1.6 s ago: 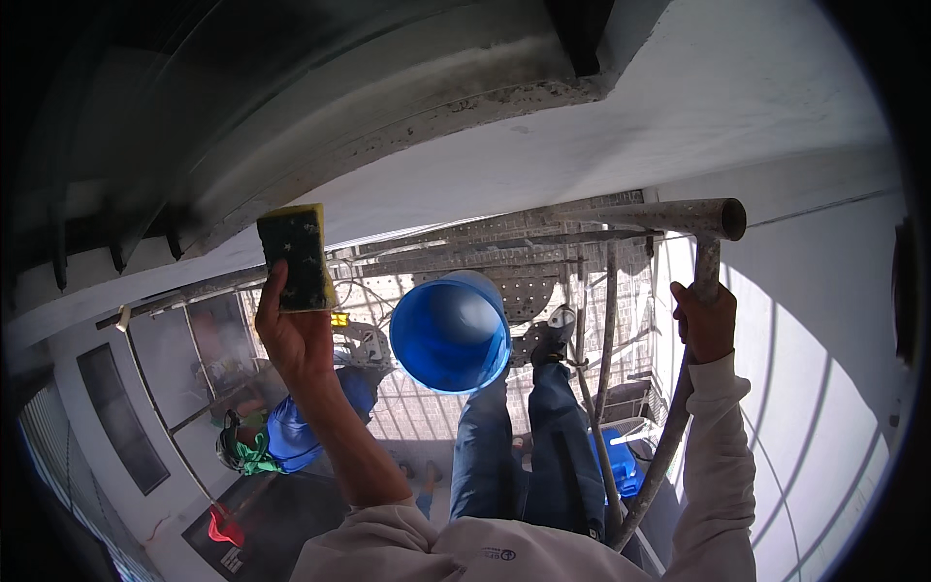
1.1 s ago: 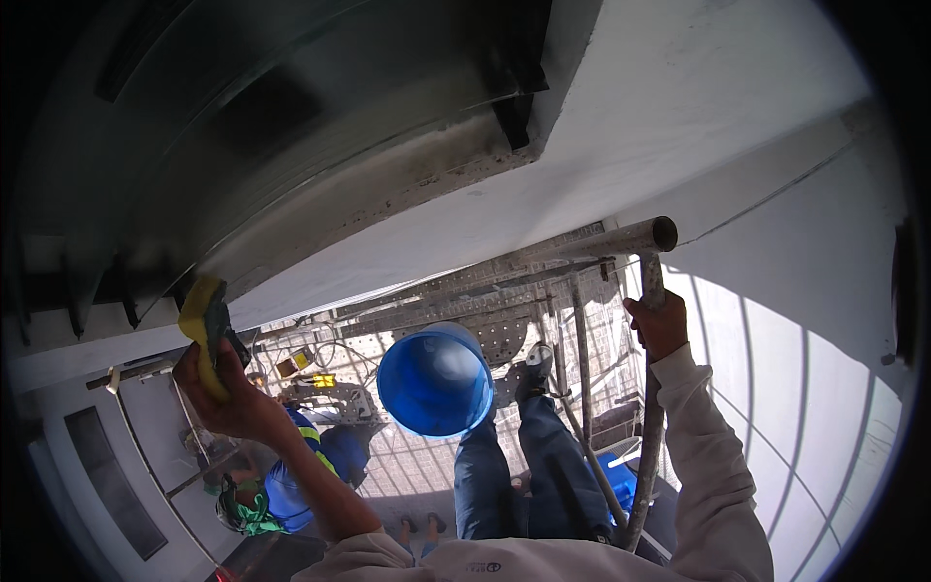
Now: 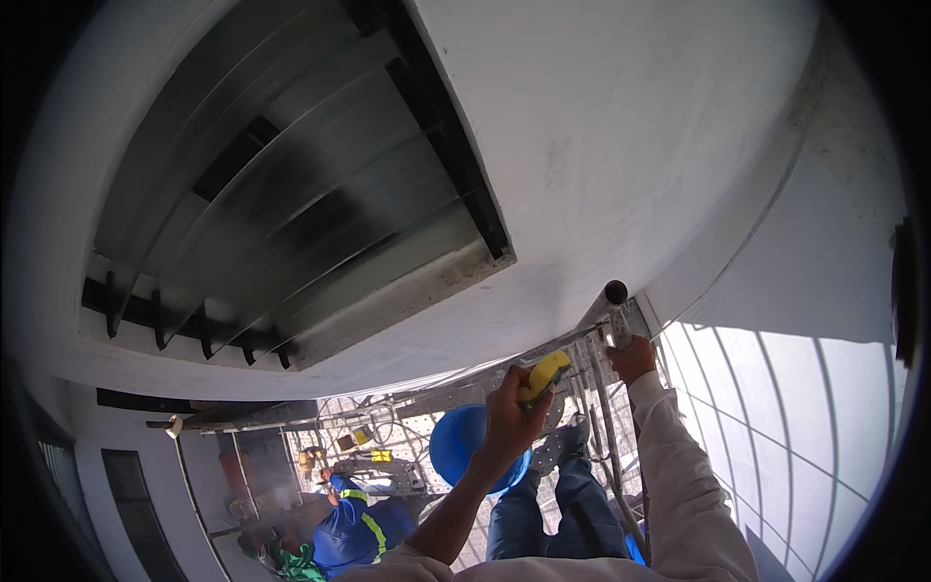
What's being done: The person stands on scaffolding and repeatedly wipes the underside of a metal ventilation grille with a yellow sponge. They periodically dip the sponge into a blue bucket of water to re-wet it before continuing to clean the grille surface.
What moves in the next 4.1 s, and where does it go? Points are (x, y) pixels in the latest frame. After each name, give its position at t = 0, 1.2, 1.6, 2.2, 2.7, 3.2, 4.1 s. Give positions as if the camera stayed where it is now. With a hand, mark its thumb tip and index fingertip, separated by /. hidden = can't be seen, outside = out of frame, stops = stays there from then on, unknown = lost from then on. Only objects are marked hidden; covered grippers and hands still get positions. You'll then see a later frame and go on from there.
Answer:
yellow and green sponge: (543, 377) hidden (497, 462) hidden hidden hidden (473, 467)
left hand: (549, 387)/(530, 382) (499, 431)/(494, 430) (503, 457)/(500, 458) (494, 470)/(487, 476) (484, 469)/(478, 477) (486, 479)/(479, 474) (481, 469)/(479, 468)

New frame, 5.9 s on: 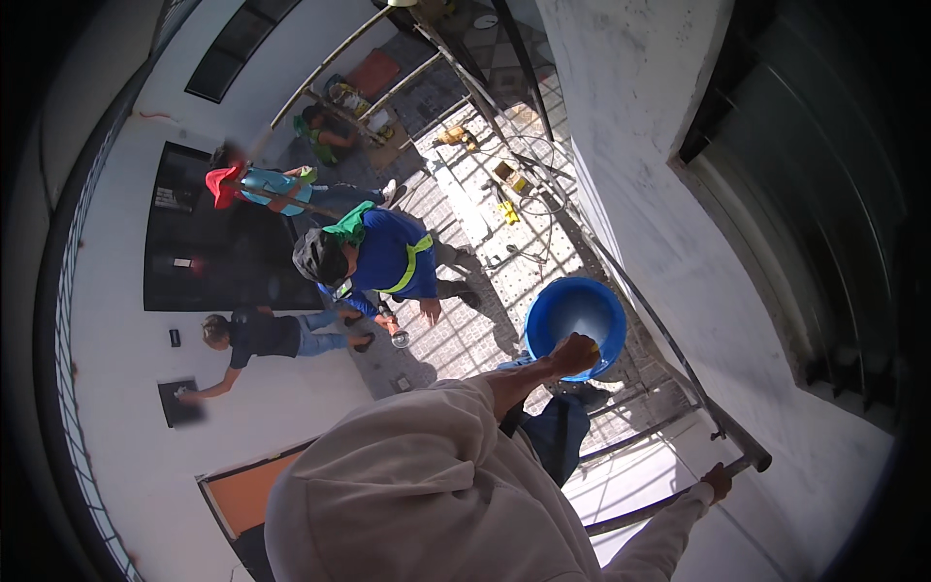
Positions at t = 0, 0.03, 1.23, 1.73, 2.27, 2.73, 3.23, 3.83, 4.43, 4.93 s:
yellow and green sponge: (591, 354) (591, 352) (621, 354) (606, 357) (591, 360) (581, 363) (578, 366) (577, 353) (580, 354) (647, 286)
left hand: (597, 354)/(590, 356) (596, 354)/(590, 355) (631, 355)/(617, 359) (596, 369)/(593, 363) (603, 361)/(586, 362) (588, 367)/(574, 366) (585, 368)/(570, 367) (586, 354)/(570, 353) (584, 360)/(577, 349) (654, 283)/(657, 266)

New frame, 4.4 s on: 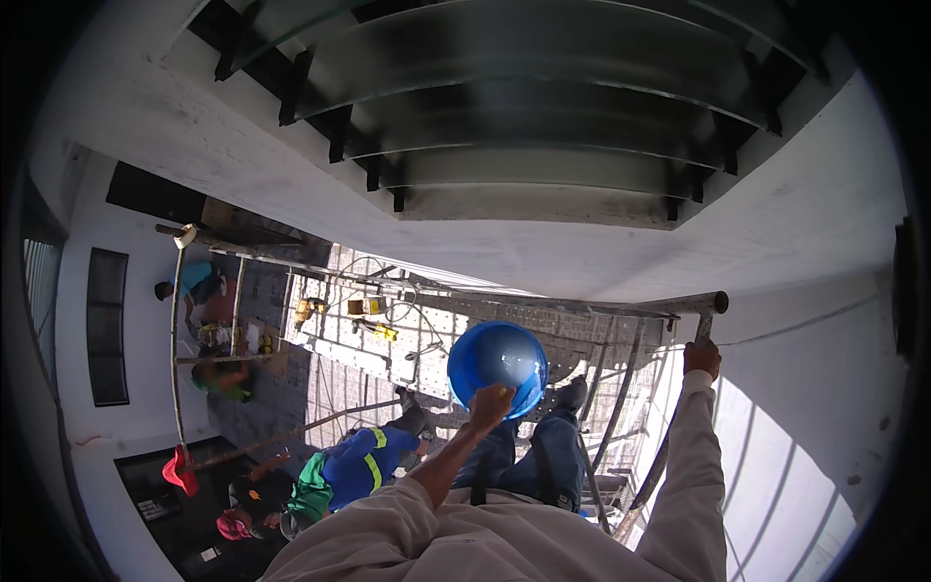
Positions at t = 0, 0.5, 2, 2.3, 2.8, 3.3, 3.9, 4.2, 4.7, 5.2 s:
yellow and green sponge: (508, 393) (452, 330) (370, 111) (507, 105) (395, 109) (704, 145) (664, 98) (697, 126) (645, 227) (681, 144)
left hand: (515, 394)/(503, 391) (451, 325)/(449, 307) (401, 137)/(380, 124) (485, 136)/(491, 91) (408, 127)/(397, 94) (682, 176)/(696, 141) (685, 136)/(680, 110) (703, 154)/(703, 123) (639, 236)/(641, 203) (654, 140)/(675, 126)

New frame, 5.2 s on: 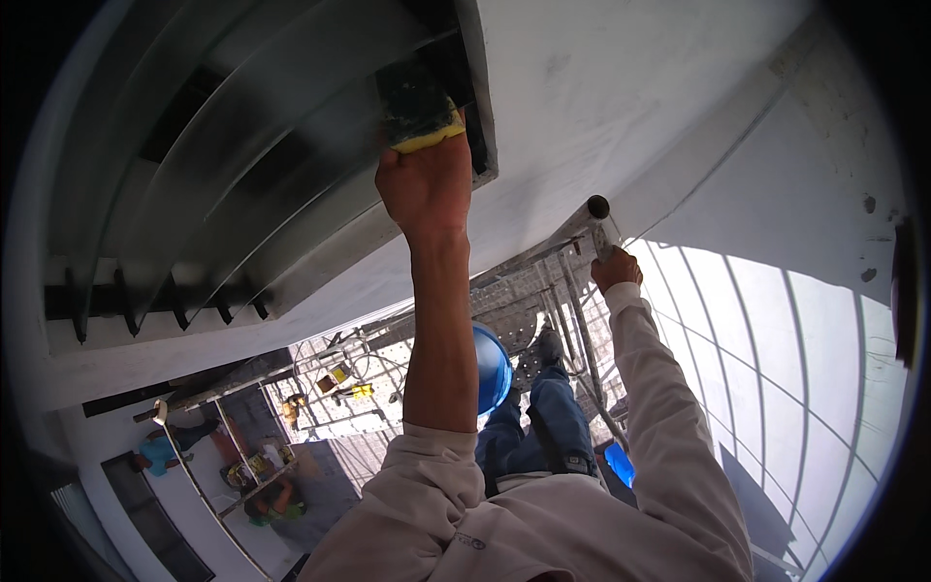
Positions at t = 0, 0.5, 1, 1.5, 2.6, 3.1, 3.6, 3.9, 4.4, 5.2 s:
yellow and green sponge: (417, 108) (414, 104) (217, 295) (262, 362) (134, 258) (267, 305) (171, 278) (159, 227) (155, 243) (157, 237)
left hand: (390, 125)/(395, 98) (372, 118)/(371, 93) (210, 318)/(201, 283) (251, 377)/(243, 349) (138, 261)/(130, 255) (240, 324)/(241, 289) (168, 306)/(165, 275) (145, 256)/(130, 235) (143, 265)/(134, 241) (141, 257)/(135, 230)

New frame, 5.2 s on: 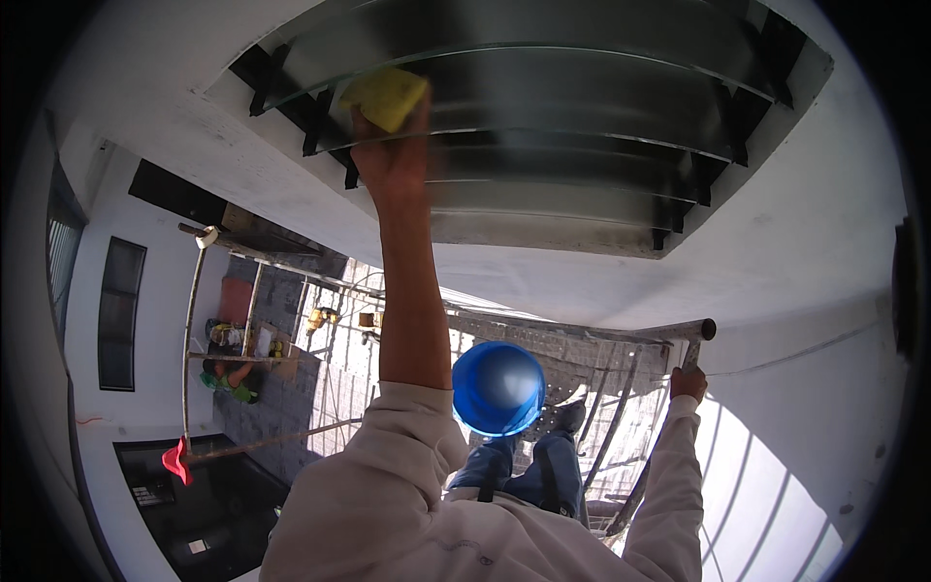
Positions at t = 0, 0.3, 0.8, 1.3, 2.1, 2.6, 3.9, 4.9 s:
yellow and green sponge: (384, 97) (460, 89) (485, 91) (640, 103) (672, 112) (667, 118) (577, 65) (687, 79)
left hand: (354, 100)/(368, 75) (431, 95)/(450, 71) (479, 91)/(493, 63) (629, 81)/(648, 76) (644, 84)/(668, 88) (630, 88)/(649, 90) (588, 77)/(576, 57) (684, 95)/(689, 77)

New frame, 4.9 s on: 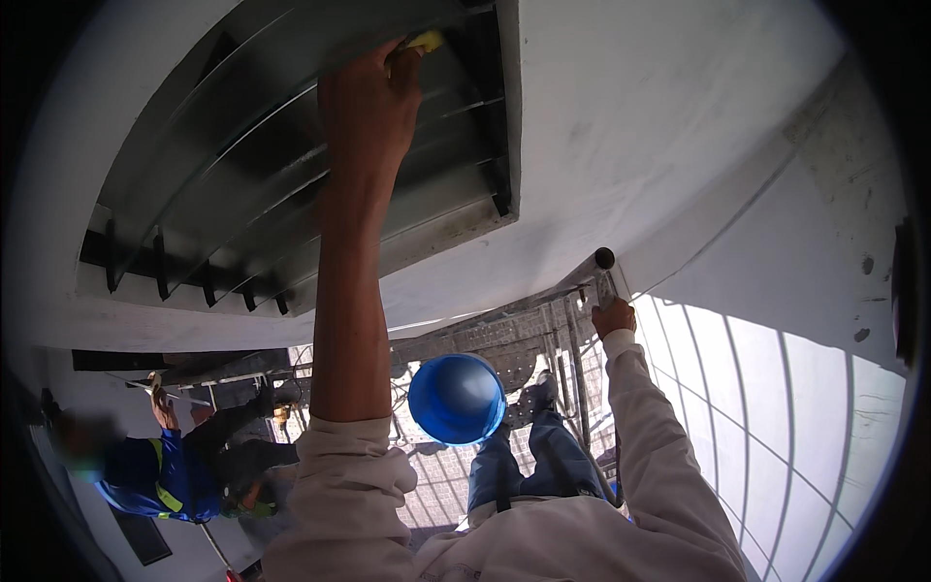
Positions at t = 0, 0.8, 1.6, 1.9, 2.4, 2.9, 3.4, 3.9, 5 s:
yellow and green sponge: (417, 48) (464, 17) (485, 72) (466, 80) (186, 253) (184, 211) (431, 105) (233, 216) (312, 256)
left hand: (419, 66)/(420, 44) (475, 41)/(473, 38) (481, 87)/(480, 65) (469, 101)/(469, 82) (207, 254)/(197, 230) (182, 217)/(179, 201) (401, 131)/(407, 108) (250, 228)/(241, 206) (281, 284)/(268, 256)

